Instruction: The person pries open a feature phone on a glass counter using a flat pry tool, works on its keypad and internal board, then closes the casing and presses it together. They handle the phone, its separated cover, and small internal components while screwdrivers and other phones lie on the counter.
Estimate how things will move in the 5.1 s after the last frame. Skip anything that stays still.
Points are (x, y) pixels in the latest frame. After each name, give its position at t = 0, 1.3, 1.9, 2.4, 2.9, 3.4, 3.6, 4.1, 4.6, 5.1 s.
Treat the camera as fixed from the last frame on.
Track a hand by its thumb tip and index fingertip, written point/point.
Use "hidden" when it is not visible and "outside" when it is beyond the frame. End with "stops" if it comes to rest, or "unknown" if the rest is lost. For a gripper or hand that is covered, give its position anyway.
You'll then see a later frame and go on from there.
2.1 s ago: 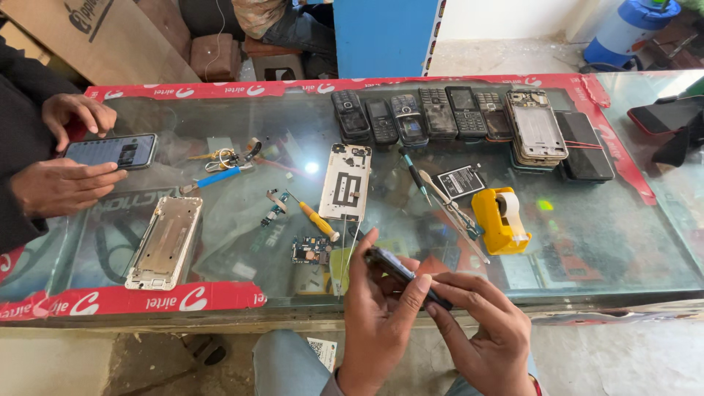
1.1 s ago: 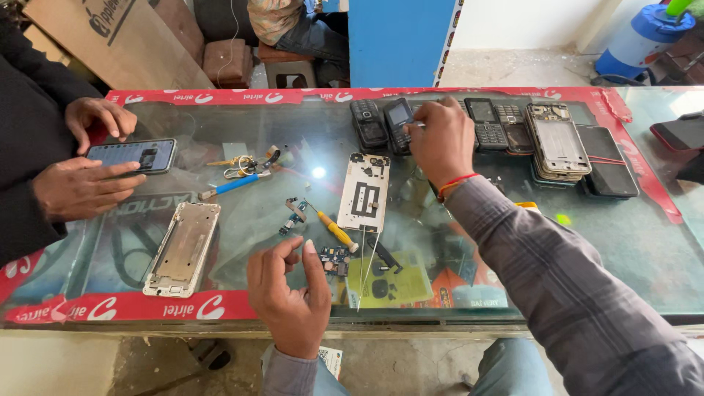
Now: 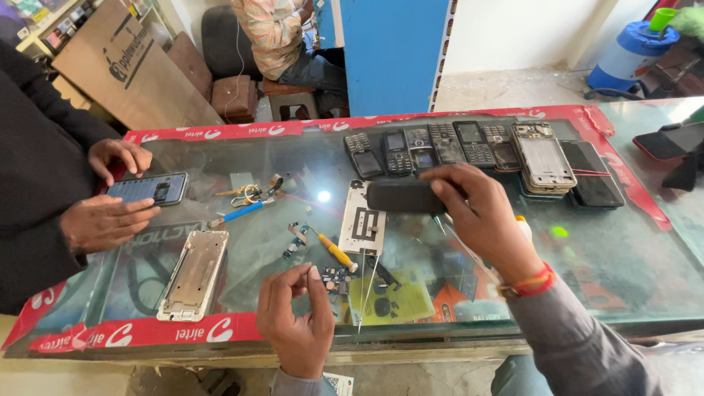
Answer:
black feature phone with rounded casing: (405, 198) (415, 267) (417, 260) (410, 266) (403, 266) (398, 262) (404, 263) stops
black phone back cover: (405, 198) (414, 270) (416, 263) (410, 269) (404, 268) (400, 263) (406, 263) (409, 268) stops
left hand: (313, 269)/(308, 265) (424, 275)/(386, 225) (441, 287)/(387, 224) (431, 295)/(384, 230) (432, 294)/(384, 230) (427, 285)/(382, 227) (428, 289)/(384, 228) (427, 303)/(392, 230) (428, 303)/(386, 229) (435, 296)/(389, 229)
right hand: (439, 185)/(430, 180) (452, 298)/(443, 276) (452, 299)/(428, 257) (444, 309)/(423, 262) (434, 315)/(416, 260) (433, 309)/(411, 253) (439, 305)/(416, 254) (438, 310)/(413, 252) (452, 300)/(421, 257) (442, 314)/(418, 256)

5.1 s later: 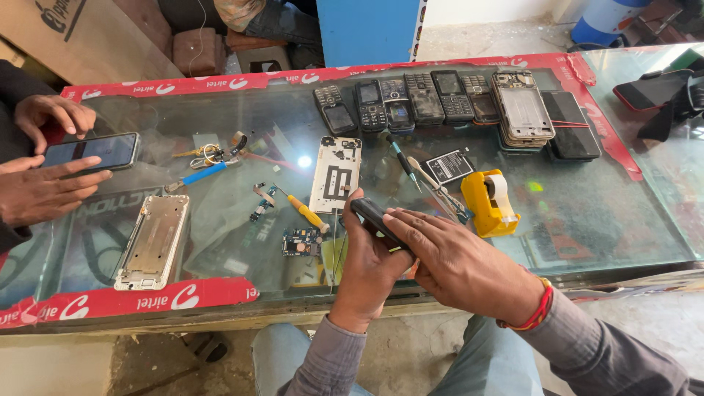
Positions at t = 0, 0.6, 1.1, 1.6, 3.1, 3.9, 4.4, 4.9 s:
black phone back cover: (384, 222) (381, 222) (392, 202) (443, 146) (439, 152) stops
white-labelled phone battery: hidden hidden hidden (387, 233) (442, 216) (425, 168) stops
small yellow SIM card: hidden hidden hidden hidden (369, 254) (368, 254) (371, 249) (371, 237)
left hand: (409, 253)/(364, 189) (407, 247)/(366, 192) (411, 262)/(376, 196) (358, 212)/(391, 205) (335, 221)/(357, 182) (323, 217)/(365, 180) stops
right hand: (416, 271)/(391, 214) (416, 267)/(392, 217) (434, 248)/(403, 204) (463, 165)/(453, 146) (460, 198)/(434, 200) (439, 189)/(442, 177) (380, 258)/(402, 215) (377, 243)/(386, 220)

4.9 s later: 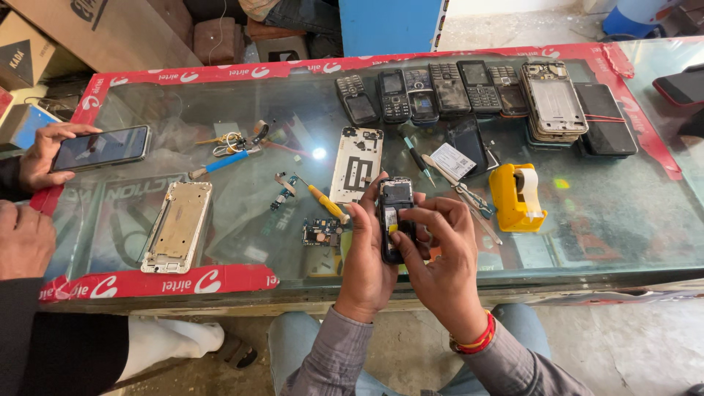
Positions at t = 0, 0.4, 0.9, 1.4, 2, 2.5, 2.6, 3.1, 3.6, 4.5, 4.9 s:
black feature phone with rounded casing: (397, 220) (396, 221) (389, 220) (396, 218) (419, 244) (430, 244) (431, 245) (442, 247) (448, 251) (454, 251) (426, 223)
small yellow SIM card: (393, 230) (405, 226) (422, 199) stops
left hand: (341, 206)/(387, 171) (344, 205)/(385, 172) (337, 203)/(375, 169) (384, 218)/(374, 172) (417, 272)/(383, 183) (427, 276)/(387, 182) (429, 277)/(385, 184) (443, 280)/(409, 201) (448, 280)/(421, 202) (449, 282)/(438, 230) (438, 250)/(384, 179)
right hand: (397, 236)/(407, 213) (409, 230)/(415, 221) (430, 199)/(427, 184) (412, 261)/(416, 236) (456, 292)/(490, 255) (465, 309)/(502, 273) (469, 308)/(502, 275) (488, 282)/(498, 257) (486, 278)/(494, 254) (492, 282)/(492, 257) (454, 257)/(470, 236)

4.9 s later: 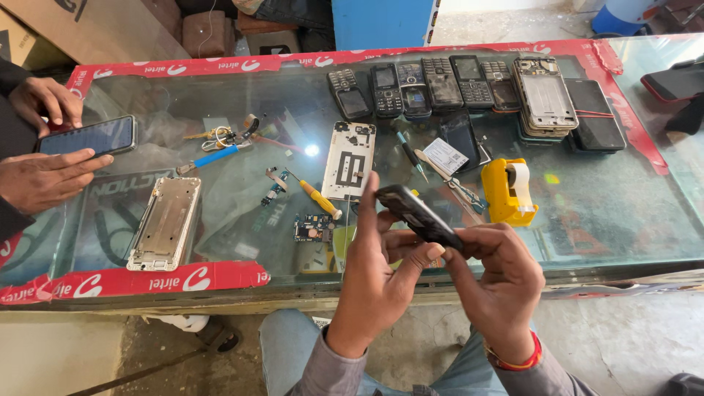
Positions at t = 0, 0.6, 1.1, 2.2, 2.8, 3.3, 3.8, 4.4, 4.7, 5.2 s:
black feature phone with rounded casing: (419, 218) (395, 221) (396, 220) (382, 220) (376, 214) (379, 213) (376, 215) (378, 216) (378, 217) (407, 225)
left hand: (430, 244)/(376, 174) (407, 240)/(370, 170) (407, 236)/(369, 173) (407, 245)/(361, 181) (402, 236)/(362, 180) (409, 237)/(363, 177) (410, 235)/(362, 180) (403, 234)/(362, 182) (408, 237)/(363, 183) (429, 254)/(369, 185)
right hand: (447, 252)/(462, 231) (440, 253)/(428, 235) (440, 254)/(422, 229) (422, 256)/(403, 225) (414, 262)/(404, 228) (422, 253)/(400, 212) (409, 258)/(397, 214) (421, 255)/(400, 221) (418, 264)/(403, 226) (456, 257)/(431, 225)

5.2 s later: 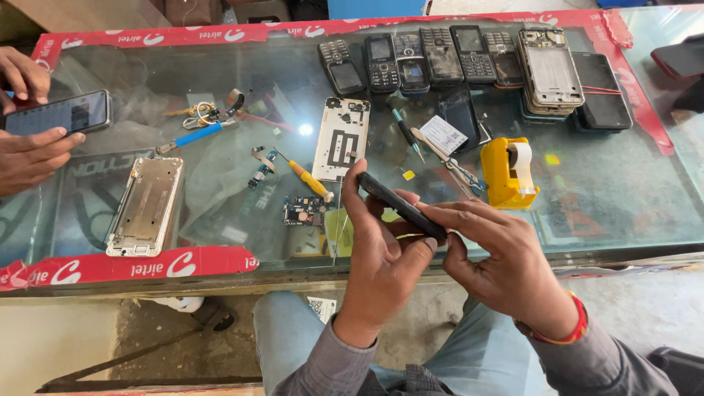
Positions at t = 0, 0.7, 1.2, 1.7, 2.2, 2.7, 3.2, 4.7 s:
black feature phone with rounded casing: (401, 208) (411, 221) (391, 220) (380, 215) (384, 218) (386, 216) stops
thin flat metal pry tool: (464, 189) (464, 189) (464, 189) (464, 189) (462, 186) (447, 194) (462, 201) (477, 269)
left hand: (424, 239)/(362, 166) (431, 250)/(361, 166) (414, 248)/(362, 171) (408, 235)/(366, 182) (407, 235)/(363, 177) (407, 233)/(363, 174) (406, 232)/(364, 173) (408, 228)/(360, 171)
right hand: (452, 242)/(427, 208) (472, 263)/(440, 218) (443, 262)/(419, 221) (420, 266)/(405, 222) (468, 205)/(471, 203) (471, 222)/(476, 218) (469, 224)/(474, 209) (442, 241)/(454, 244)

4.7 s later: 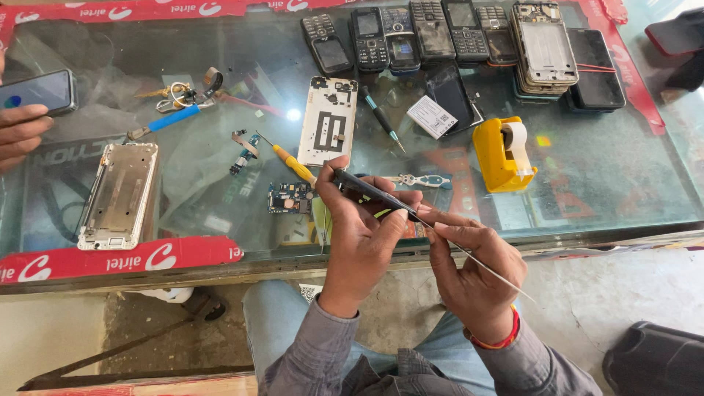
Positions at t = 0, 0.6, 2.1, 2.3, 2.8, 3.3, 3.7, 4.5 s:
thin flat metal pry tool: (471, 256) (483, 249) (461, 272) (466, 238) (446, 284) (475, 236) (472, 230) (464, 259)
left hand: (399, 213)/(349, 156) (413, 220)/(354, 159) (425, 219)/(358, 164) (434, 224)/(362, 167) (420, 223)/(357, 168) (435, 218)/(361, 162) (434, 222)/(362, 166) (427, 217)/(357, 168)
right hand: (434, 227)/(446, 229) (437, 221)/(450, 221) (419, 222)/(431, 228) (428, 218)/(442, 217) (417, 234)/(425, 233) (425, 210)/(439, 208) (425, 210)/(436, 214) (419, 215)/(429, 219)

